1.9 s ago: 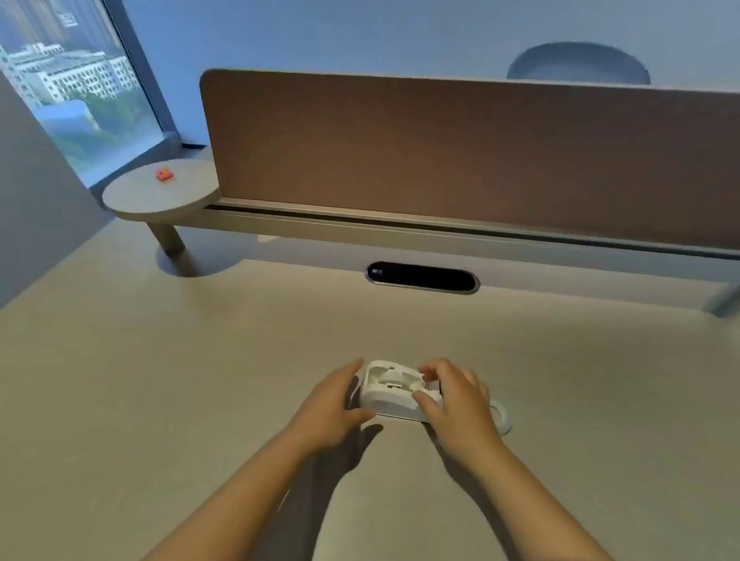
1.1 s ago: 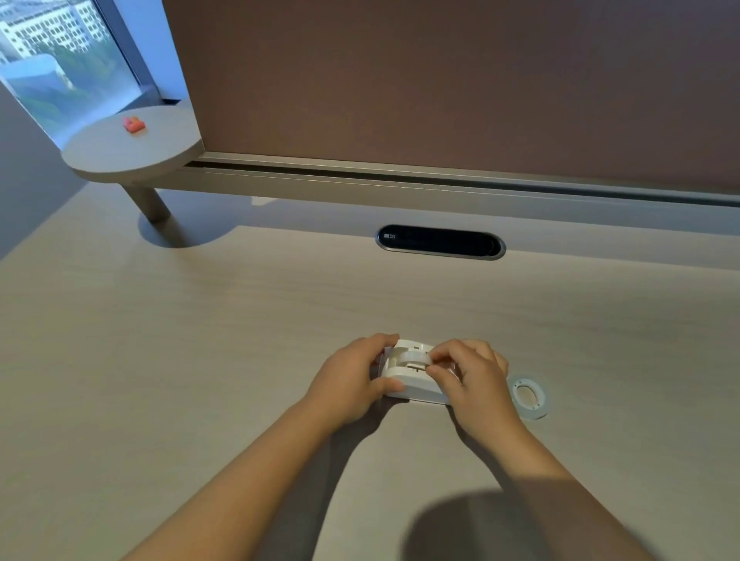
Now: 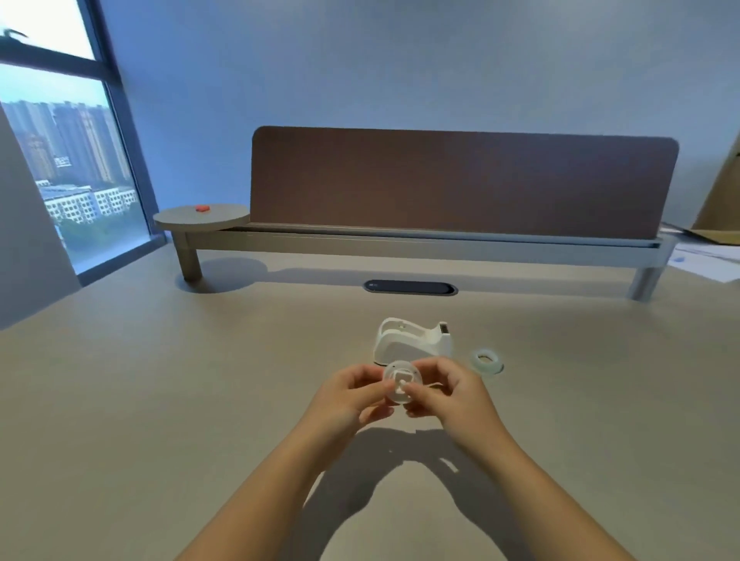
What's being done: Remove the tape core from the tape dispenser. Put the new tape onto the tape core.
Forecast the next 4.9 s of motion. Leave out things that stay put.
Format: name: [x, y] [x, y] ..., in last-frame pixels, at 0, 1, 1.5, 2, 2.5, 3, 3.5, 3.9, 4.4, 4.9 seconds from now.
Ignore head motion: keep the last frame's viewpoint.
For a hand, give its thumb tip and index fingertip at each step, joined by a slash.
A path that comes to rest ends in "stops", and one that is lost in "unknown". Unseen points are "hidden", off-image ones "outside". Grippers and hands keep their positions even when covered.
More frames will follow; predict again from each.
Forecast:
small white square tape core: [401, 382] [410, 372] [512, 360] [537, 369] [494, 346] [443, 342] stops
empty white tape ring: [401, 382] [432, 391] stops
clear tape roll: [487, 361] [487, 361] [487, 361] [489, 359] [457, 342] [434, 348] [431, 345] [427, 333] [432, 341] [434, 343]
left hand: [401, 376]/[407, 374] [409, 367]/[408, 373] [459, 352]/[456, 334] [481, 357]/[478, 352] [455, 337]/[464, 341] [431, 343]/[447, 351] [430, 344]/[443, 349] [423, 329]/[434, 337] [427, 335]/[438, 343] [429, 335]/[440, 346]
right hand: [397, 377]/[399, 369] [425, 372]/[426, 343] [504, 358]/[510, 351] [528, 365]/[532, 349] [491, 344]/[490, 330] [439, 341]/[440, 327] [435, 342]/[437, 330] [436, 339]/[436, 327] [434, 340]/[436, 325] [433, 344]/[434, 332]

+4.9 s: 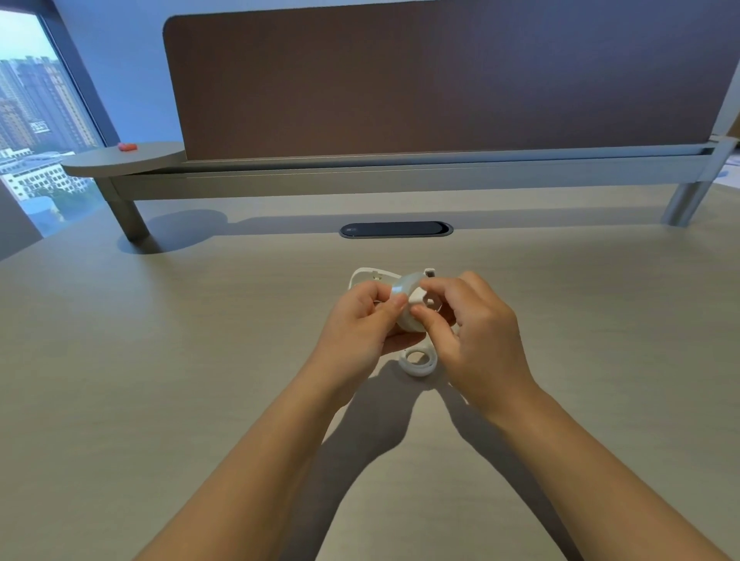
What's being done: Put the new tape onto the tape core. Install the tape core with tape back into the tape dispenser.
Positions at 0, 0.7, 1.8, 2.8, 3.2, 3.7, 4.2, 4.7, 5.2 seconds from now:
small white square tape core: [423, 301] [415, 328] [385, 304] [379, 283] [381, 284] [380, 285] [381, 284] [381, 282] [375, 282]
clear tape roll: [412, 301] [414, 326] [384, 297] [378, 277] [380, 278] [379, 279] [381, 278] [380, 275] [376, 274]
left hand: [405, 290]/[419, 304] [413, 317]/[415, 323] [382, 293]/[385, 278] [372, 256]/[381, 261] [370, 264]/[376, 267] [358, 266]/[373, 256] [363, 274]/[370, 264] [367, 266]/[377, 259] [361, 266]/[365, 262]
right hand: [410, 303]/[412, 285] [410, 316]/[411, 318] [419, 283]/[404, 265] [394, 292]/[398, 269] [394, 293]/[397, 270] [394, 293]/[397, 270] [392, 294]/[396, 270] [392, 271]/[390, 263] [394, 277]/[390, 268]

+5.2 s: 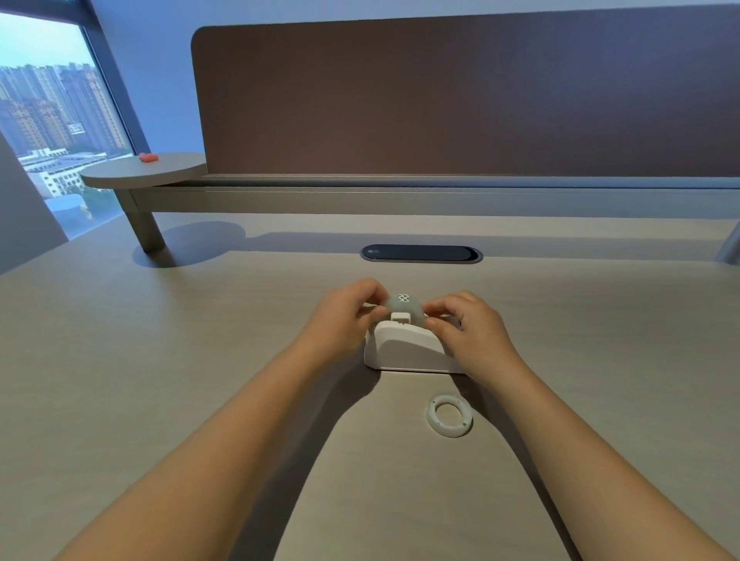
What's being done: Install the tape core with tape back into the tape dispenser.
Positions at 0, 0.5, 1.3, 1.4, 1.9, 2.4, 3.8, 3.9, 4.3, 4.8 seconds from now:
small white square tape core: [400, 317] [392, 294] [417, 339] [416, 339] [400, 297] [408, 318] stops
clear tape roll: [402, 310] [397, 300] [417, 336] [418, 336] [401, 292] [407, 309] [414, 315] stops
left hand: [386, 300]/[390, 295] [387, 278]/[402, 289] [408, 323]/[416, 320] [405, 322]/[415, 321] [395, 280]/[400, 271] [405, 303]/[409, 296] [399, 302]/[401, 292] [401, 295]/[406, 300] [402, 304]/[402, 308] [387, 288]/[395, 291]
right hand: [422, 314]/[418, 303] [421, 292]/[412, 256] [419, 331]/[423, 321] [417, 330]/[420, 322] [417, 300]/[424, 270] [414, 325]/[421, 299] [421, 319]/[413, 299] [420, 318]/[412, 300] [420, 306]/[410, 311] [435, 293]/[429, 308]

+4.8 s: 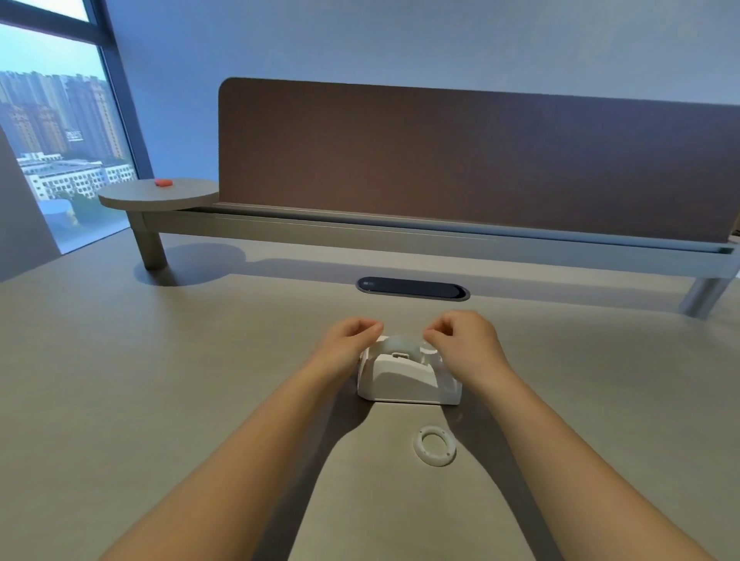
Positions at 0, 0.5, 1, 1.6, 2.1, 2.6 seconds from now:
left hand: [383, 321]/[389, 325] [398, 335]/[390, 323] [396, 335]/[391, 322] [400, 334]/[391, 324] [406, 346]/[391, 324] [407, 347]/[391, 326]
right hand: [426, 329]/[420, 343] [433, 342]/[426, 344] [425, 325]/[426, 330] [446, 324]/[460, 322] [462, 341]/[474, 339] [450, 355]/[466, 349]

